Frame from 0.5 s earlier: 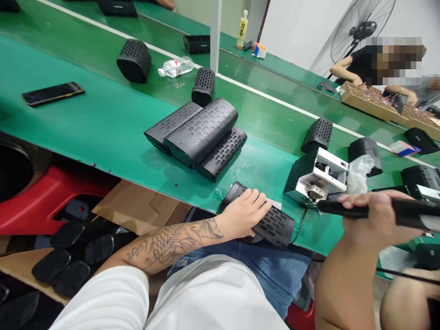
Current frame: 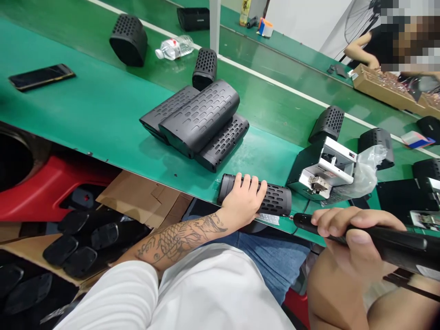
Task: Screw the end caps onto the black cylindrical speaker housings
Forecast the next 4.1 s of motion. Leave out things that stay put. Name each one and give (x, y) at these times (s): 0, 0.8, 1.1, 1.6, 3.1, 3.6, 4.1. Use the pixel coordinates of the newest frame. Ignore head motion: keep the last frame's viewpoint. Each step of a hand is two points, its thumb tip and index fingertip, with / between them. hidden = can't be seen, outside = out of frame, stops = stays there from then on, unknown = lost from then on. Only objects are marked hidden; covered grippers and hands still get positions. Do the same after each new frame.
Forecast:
black electric screwdriver: (375, 241) (354, 235) (374, 231) (387, 187) (336, 212) (382, 183) (306, 235)
left hand: (256, 210)/(263, 181) (258, 208)/(264, 181) (257, 209)/(264, 182) (250, 208)/(256, 181) (235, 209)/(232, 172) (238, 216)/(230, 173) (239, 217)/(236, 173)
right hand: (344, 229)/(352, 226) (311, 223)/(322, 228) (341, 216)/(349, 217) (360, 170)/(368, 176) (305, 202)/(314, 203) (365, 169)/(376, 173) (327, 250)/(329, 233)

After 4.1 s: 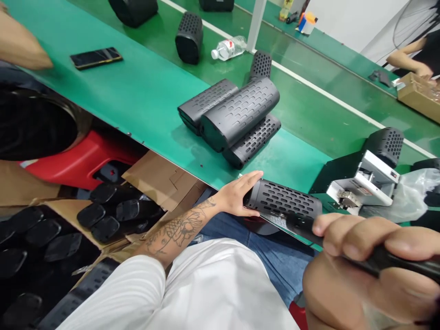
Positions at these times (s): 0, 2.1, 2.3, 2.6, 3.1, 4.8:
black electric screwdriver: (364, 254) (408, 258) (408, 257) (431, 250) outside (421, 276)
black perforated speaker housing: (283, 204) hidden (337, 108) stops
black perforated speaker housing: (240, 113) (240, 113) (240, 113) (240, 113) (235, 121) (276, 198)
right hand: (405, 277)/(393, 257) (391, 254)/(377, 244) (398, 249)/(387, 244) (411, 220)/(408, 229) (433, 191)/(428, 201) (415, 279)/(437, 273)

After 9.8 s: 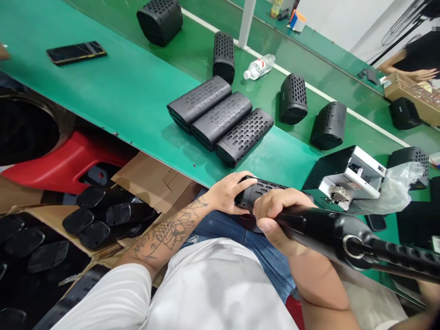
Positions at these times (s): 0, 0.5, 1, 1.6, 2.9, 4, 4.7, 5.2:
black electric screwdriver: (320, 227) (402, 239) (417, 203) (419, 203) (400, 257) (429, 238) (370, 242) (369, 238)
black perforated speaker housing: (268, 195) (272, 204) (271, 222) (273, 199) (276, 201) stops
left hand: (250, 209)/(257, 181) (252, 232)/(247, 196) (273, 269)/(281, 274) (264, 213)/(286, 186) (265, 214)/(280, 185) stops
right hand: (254, 222)/(270, 220) (379, 240)/(371, 223) (399, 183)/(414, 192) (402, 184)/(411, 191) (354, 241)/(363, 246) outside/(435, 228) (309, 232)/(320, 228) (304, 234)/(315, 224)

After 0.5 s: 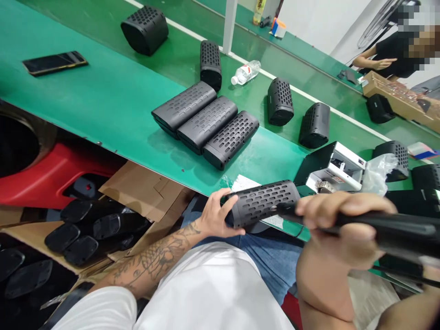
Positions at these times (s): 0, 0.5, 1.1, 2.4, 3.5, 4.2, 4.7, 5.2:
black electric screwdriver: (364, 225) (393, 192) (394, 191) (373, 243) (396, 223) (341, 230) (341, 227) (395, 192)
black perforated speaker housing: (261, 204) (263, 222) (263, 199) (266, 200) stops
left hand: (244, 233)/(236, 198) (267, 269)/(275, 273) (255, 213)/(274, 185) (255, 214)/(269, 184) stops
right hand: (344, 227)/(341, 213) (376, 174)/(389, 181) (378, 175)/(386, 181) (333, 232)/(342, 236) (412, 217)/(402, 213) (289, 227)/(299, 221) (285, 229)/(295, 219) (381, 174)/(378, 182)

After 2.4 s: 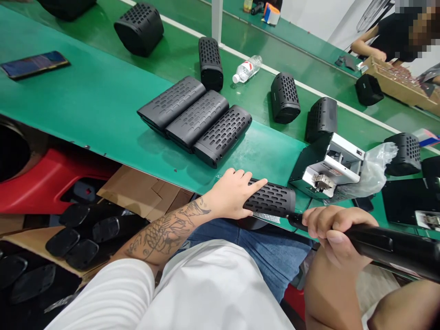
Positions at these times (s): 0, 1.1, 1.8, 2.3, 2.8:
black electric screwdriver: (368, 240) (392, 218) (332, 230) (332, 226) (393, 183)
right hand: (326, 230)/(336, 233) (410, 213)/(399, 207) (278, 227)/(288, 221) (274, 229)/(285, 218) (379, 165)/(376, 174)

